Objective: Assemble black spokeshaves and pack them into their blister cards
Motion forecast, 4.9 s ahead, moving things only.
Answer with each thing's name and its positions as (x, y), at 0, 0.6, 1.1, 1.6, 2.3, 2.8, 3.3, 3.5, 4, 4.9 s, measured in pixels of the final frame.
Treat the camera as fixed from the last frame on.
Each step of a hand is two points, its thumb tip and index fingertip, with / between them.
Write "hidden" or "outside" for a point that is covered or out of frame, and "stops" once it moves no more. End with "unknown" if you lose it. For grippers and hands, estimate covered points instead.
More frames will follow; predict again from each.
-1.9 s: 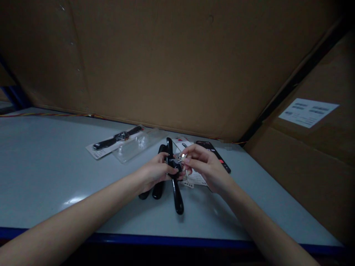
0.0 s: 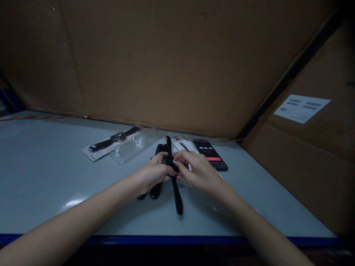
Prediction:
right hand: (179, 163)/(175, 164) (175, 160)/(173, 161) (172, 162)/(180, 165) (173, 159)/(175, 165) (175, 160)/(172, 156) (174, 160)/(171, 161) (179, 165)/(172, 161) (177, 167)/(175, 164) (178, 158)/(177, 163) (178, 162)/(177, 167)

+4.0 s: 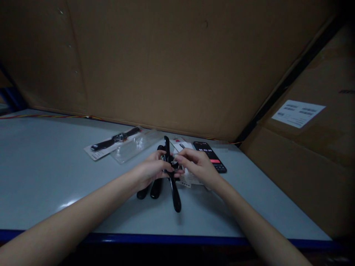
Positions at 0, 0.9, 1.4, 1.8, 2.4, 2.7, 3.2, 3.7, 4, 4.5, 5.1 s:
right hand: (177, 159)/(176, 164) (177, 162)/(176, 167) (177, 161)/(176, 168) (177, 162)/(173, 165) (173, 164)/(179, 170) (178, 161)/(175, 167) (179, 164)/(171, 163) (178, 163)/(177, 161) (173, 163)/(177, 166) (176, 166)/(173, 159) (180, 169)/(175, 154)

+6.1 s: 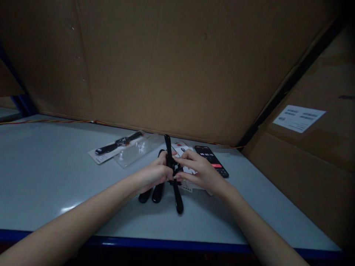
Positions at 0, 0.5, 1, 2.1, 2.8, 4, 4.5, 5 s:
black spokeshave: (172, 169) (167, 161) (170, 158) (181, 154) (186, 152) (171, 146) (166, 151) (157, 152)
clear plastic blister shell: (139, 150) (139, 150) (139, 150) (140, 148) (144, 135) (169, 143) (164, 153) (155, 155)
yellow and white backing card: (191, 166) (191, 166) (191, 166) (191, 166) (191, 166) (191, 166) (191, 166) (199, 166)
small silver thumb screw: (176, 166) (169, 155) (172, 152) (183, 149) (189, 146) hidden hidden hidden
left hand: (174, 178)/(178, 154) (171, 152)/(168, 145) (172, 148)/(171, 142) (150, 144)/(143, 138) (143, 140)/(142, 133) (174, 147)/(177, 142) (163, 147)/(165, 146) (161, 149)/(161, 145)
right hand: (178, 177)/(170, 159) (179, 161)/(176, 160) (169, 173)/(170, 182) (181, 157)/(179, 164) (186, 153)/(183, 161) (180, 164)/(174, 144) (184, 157)/(179, 144) (192, 169)/(202, 163)

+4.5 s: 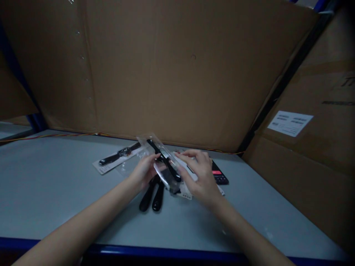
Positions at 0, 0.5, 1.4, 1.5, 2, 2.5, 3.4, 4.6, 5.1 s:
black spokeshave: (165, 160) (157, 162) (161, 168) (162, 170) (163, 179) (165, 188) (166, 189) hidden hidden
clear plastic blister shell: (162, 162) (155, 164) (157, 171) (157, 172) (157, 183) (156, 191) (159, 192) (153, 193) hidden
yellow and white backing card: (197, 173) (199, 174) (206, 151) (209, 153) (213, 149) (225, 144) (225, 144) (161, 187) (155, 163)
left hand: (162, 156)/(164, 155) (160, 158)/(160, 154) (166, 167)/(163, 160) (166, 168)/(163, 160) (168, 179)/(171, 170) (166, 189)/(174, 177) (168, 195)/(178, 182) (175, 177)/(179, 180) (164, 153)/(164, 154)
right hand: (181, 166)/(176, 153) (192, 177)/(202, 170) (204, 157)/(195, 150) (207, 150)/(196, 151) (212, 142)/(211, 149) (222, 144)/(229, 140) (221, 143)/(227, 138) (192, 157)/(195, 141) (176, 169)/(172, 173)

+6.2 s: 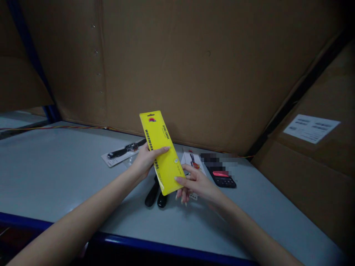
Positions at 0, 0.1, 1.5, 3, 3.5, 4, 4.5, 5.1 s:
black spokeshave: hidden hidden (125, 141) (132, 151) stops
black spokeshave: (164, 178) (164, 178) (164, 178) (164, 177) (159, 171) (167, 157) (176, 166) (180, 172)
clear plastic blister shell: hidden hidden (125, 146) (130, 155) stops
yellow and white backing card: (163, 152) (165, 152) (125, 146) (130, 155) stops
steel spokeshave blade: hidden hidden (186, 170) (186, 170) (186, 170) (186, 168) (190, 157) (183, 165)
left hand: (170, 148)/(167, 142) (169, 147)/(168, 142) (138, 136)/(134, 133) (170, 173)/(159, 171) (167, 161)/(161, 164) (170, 150)/(168, 151) (172, 156)/(178, 161) (181, 165)/(182, 163)
right hand: (176, 178)/(172, 172) (178, 177)/(173, 166) (194, 162)/(190, 155) (198, 164)/(197, 164) (192, 167)/(194, 169) (185, 168)/(192, 171) (192, 157)/(192, 152) (180, 166)/(179, 160)

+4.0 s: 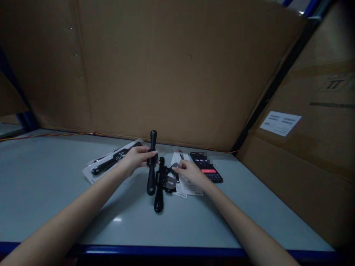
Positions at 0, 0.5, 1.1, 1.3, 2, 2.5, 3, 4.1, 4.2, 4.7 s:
black spokeshave: (153, 160) (162, 169) (166, 175) (163, 173) (152, 164) (153, 166) (155, 167) stops
steel spokeshave blade: (175, 169) (176, 158) (169, 167) (164, 168) (152, 162) (154, 162) (155, 165) stops
black cap iron: hidden hidden hidden hidden (165, 173) (167, 174) (171, 158) (155, 164) stops
left hand: (158, 153)/(156, 154) (160, 158)/(167, 163) (169, 167)/(170, 165) (167, 167)/(168, 164) (154, 160)/(156, 157) (156, 159)/(158, 157) (156, 160)/(158, 160) (156, 163)/(158, 157) (155, 163)/(158, 159) (158, 165)/(160, 161)
right hand: (174, 169)/(182, 172) (179, 158)/(179, 153) (168, 169)/(167, 162) (178, 160)/(177, 158) (173, 171)/(174, 168) (168, 176)/(171, 170) (173, 159)/(176, 164) (177, 172)/(179, 171) (180, 168)/(181, 167) (174, 171)/(174, 170)

